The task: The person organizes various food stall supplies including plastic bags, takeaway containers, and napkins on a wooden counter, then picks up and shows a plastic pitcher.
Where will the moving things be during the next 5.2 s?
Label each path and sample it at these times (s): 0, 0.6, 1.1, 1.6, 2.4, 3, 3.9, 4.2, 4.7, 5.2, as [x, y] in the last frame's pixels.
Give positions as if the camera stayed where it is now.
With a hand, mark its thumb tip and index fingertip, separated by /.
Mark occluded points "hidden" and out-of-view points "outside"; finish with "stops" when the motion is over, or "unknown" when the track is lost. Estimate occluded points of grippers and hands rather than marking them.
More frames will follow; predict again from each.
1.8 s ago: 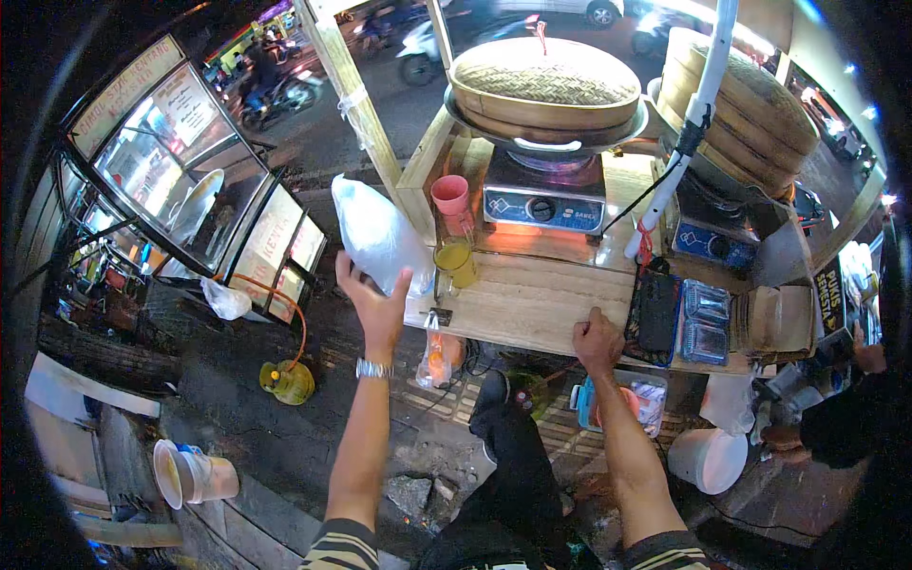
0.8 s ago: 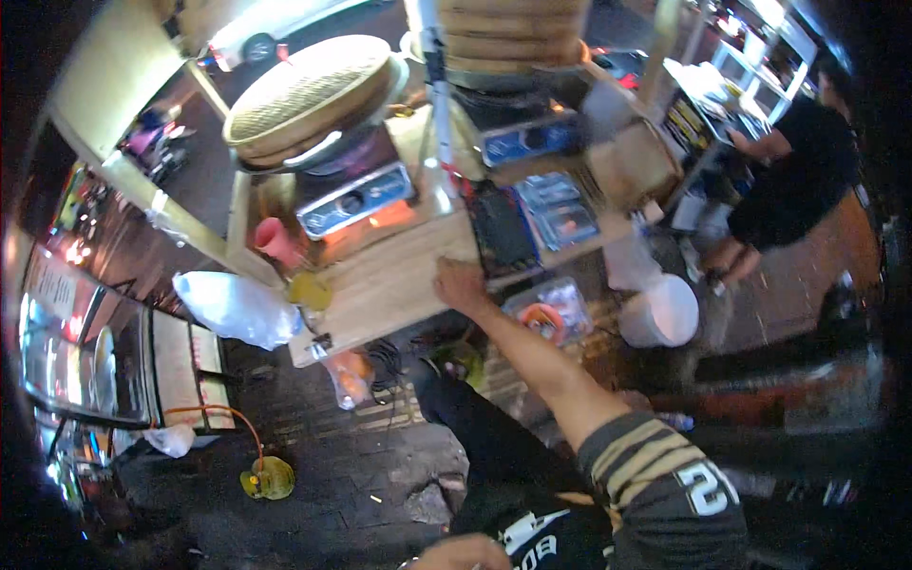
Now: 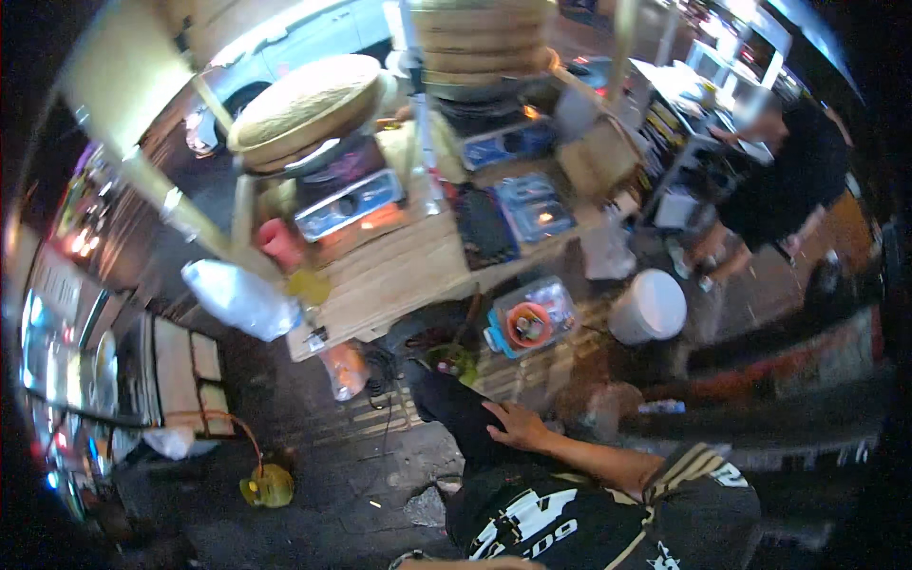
left hand: outside [448, 508]/[446, 504] [509, 564]/[542, 527] outside/[538, 551] [331, 505]/[336, 532] [327, 450]/[341, 475] [409, 482]/[411, 491] [418, 476]/[419, 487] [429, 470]/[417, 478] [416, 485]/[414, 488]
right hand: [490, 430]/[486, 403] [503, 460]/[499, 408] [495, 453]/[494, 403] [495, 454]/[496, 405] [516, 441]/[538, 435] [553, 390]/[549, 399] [556, 306]/[557, 300] stops

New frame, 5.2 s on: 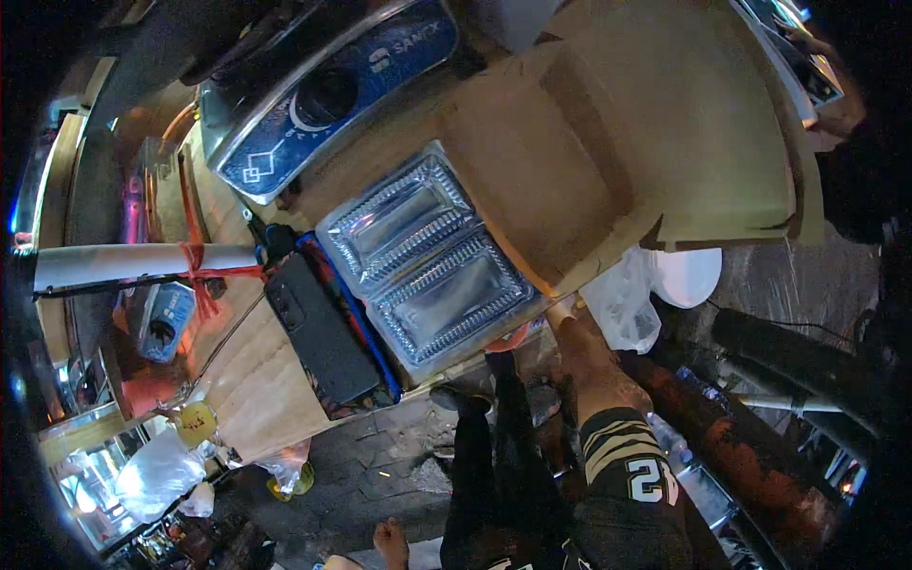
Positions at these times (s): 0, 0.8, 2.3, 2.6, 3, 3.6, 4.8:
filled white plastic bag: [160, 475] [160, 475] [160, 475] [146, 466] [159, 450] [167, 463] [177, 420]
left hand: [390, 526]/[391, 523] [386, 520]/[391, 530] [193, 483]/[188, 498] [162, 458]/[152, 476] [177, 443]/[167, 442] [171, 452]/[170, 449] [227, 452]/[175, 399]
right hand: [536, 275]/[537, 265] [538, 280]/[535, 268] [437, 463]/[446, 456] [463, 410]/[466, 410] [553, 460]/[554, 450] [537, 453]/[537, 442] [225, 461]/[181, 396]

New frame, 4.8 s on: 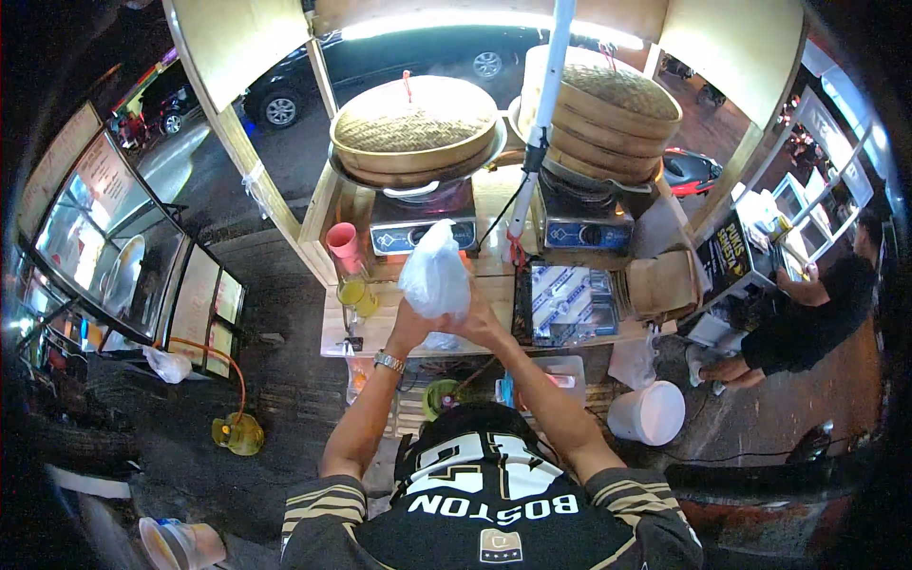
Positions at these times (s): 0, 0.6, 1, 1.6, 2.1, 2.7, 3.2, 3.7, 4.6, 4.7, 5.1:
filled white plastic bag: [435, 276] [432, 289] [428, 291] [423, 296] [426, 298] [434, 289] [440, 291] [431, 301] [425, 282] [415, 278] [411, 283]
left hand: [453, 314]/[432, 270] [443, 338]/[428, 286] [442, 334]/[410, 283] [451, 344]/[427, 304] [452, 341]/[421, 302] [448, 335]/[410, 296] [402, 324]/[417, 326] [409, 338]/[406, 335] [445, 334]/[417, 300] [443, 329]/[413, 295] [424, 373]/[398, 354]
right hand: [434, 321]/[452, 270] [449, 347]/[463, 301] [464, 259]/[460, 254] [447, 267]/[447, 258] [448, 267]/[450, 258] [467, 252]/[462, 245] [476, 278]/[463, 286] [471, 294]/[469, 293] [414, 322]/[445, 276] [415, 321]/[437, 277] [543, 344]/[548, 331]

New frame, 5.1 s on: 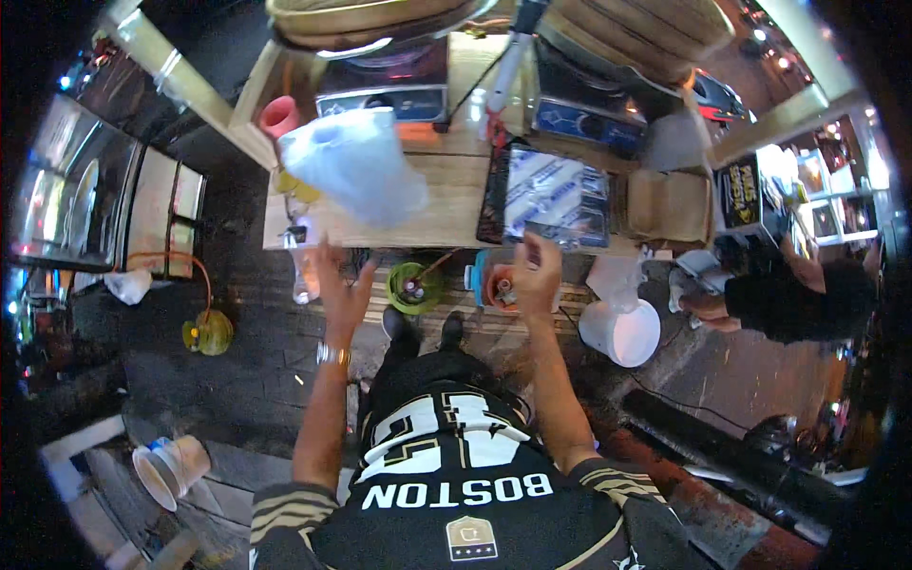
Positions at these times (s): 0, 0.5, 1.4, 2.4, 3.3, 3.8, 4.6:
blue-and-white printed pack of plastic bags: [546, 195] [544, 192] [531, 218] [465, 263] [458, 279] [480, 317] [493, 259]
left hand: [375, 267]/[346, 244] [381, 359]/[378, 358] [447, 280]/[456, 291] [423, 254]/[456, 242] [425, 263]/[432, 248] [440, 273]/[448, 283] [464, 233]/[451, 220]
right hand: [518, 246]/[527, 232] [570, 221]/[587, 215] [559, 240]/[561, 243] [541, 298]/[542, 291] [490, 331]/[488, 319] [533, 356]/[527, 348] [601, 262]/[614, 212]

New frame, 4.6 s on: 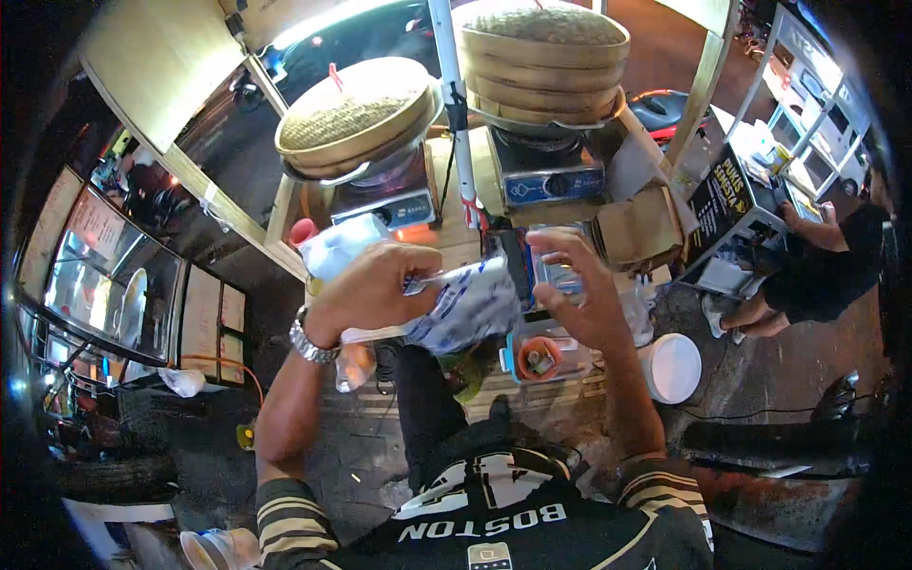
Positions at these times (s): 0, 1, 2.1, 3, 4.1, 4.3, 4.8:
blue-and-white printed pack of plastic bags: [456, 306] [455, 287] [492, 271] [508, 265] [510, 373] [511, 344] [499, 277]
left hand: [433, 292]/[423, 285] [431, 264]/[423, 251] [490, 337]/[496, 321] [466, 321]/[478, 302] [489, 377]/[500, 367] [488, 356]/[494, 344] [489, 303]/[493, 298]
right hand: [539, 286]/[532, 243] [501, 265]/[513, 253] [546, 267]/[545, 260] [534, 252]/[539, 248] [534, 345]/[528, 331] [540, 311]/[534, 297] [519, 314]/[516, 301]

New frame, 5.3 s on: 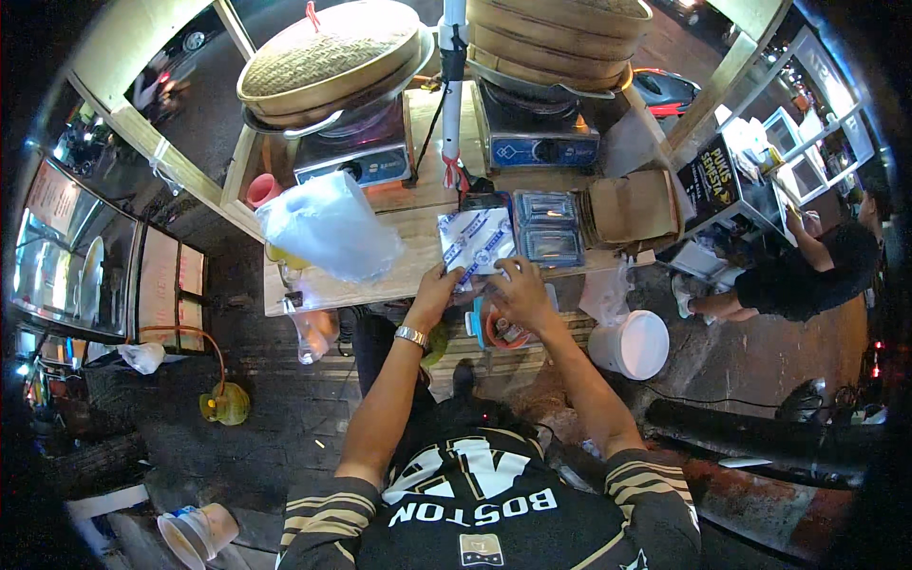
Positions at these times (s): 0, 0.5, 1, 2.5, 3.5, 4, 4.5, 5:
blue-and-white printed pack of plastic bags: [476, 245] [478, 246] [478, 244] [478, 226] [489, 221] [489, 221] [489, 221] hidden
flat empty white plastic bag: hidden hidden hidden [550, 255] [598, 282] [534, 291] [511, 241] [516, 227]
left hand: [463, 269]/[465, 269] [472, 282]/[457, 259] [471, 278]/[457, 252] [484, 263]/[462, 240] [510, 284]/[549, 302] [489, 285]/[503, 280] [504, 238]/[477, 210] [481, 205]/[477, 213]
right hand: [494, 293]/[493, 279] [495, 281]/[491, 277] [484, 274]/[485, 267] [623, 220]/[616, 215] [630, 258]/[610, 251] [585, 253]/[564, 251] [552, 223]/[552, 220] [557, 217]/[559, 216]

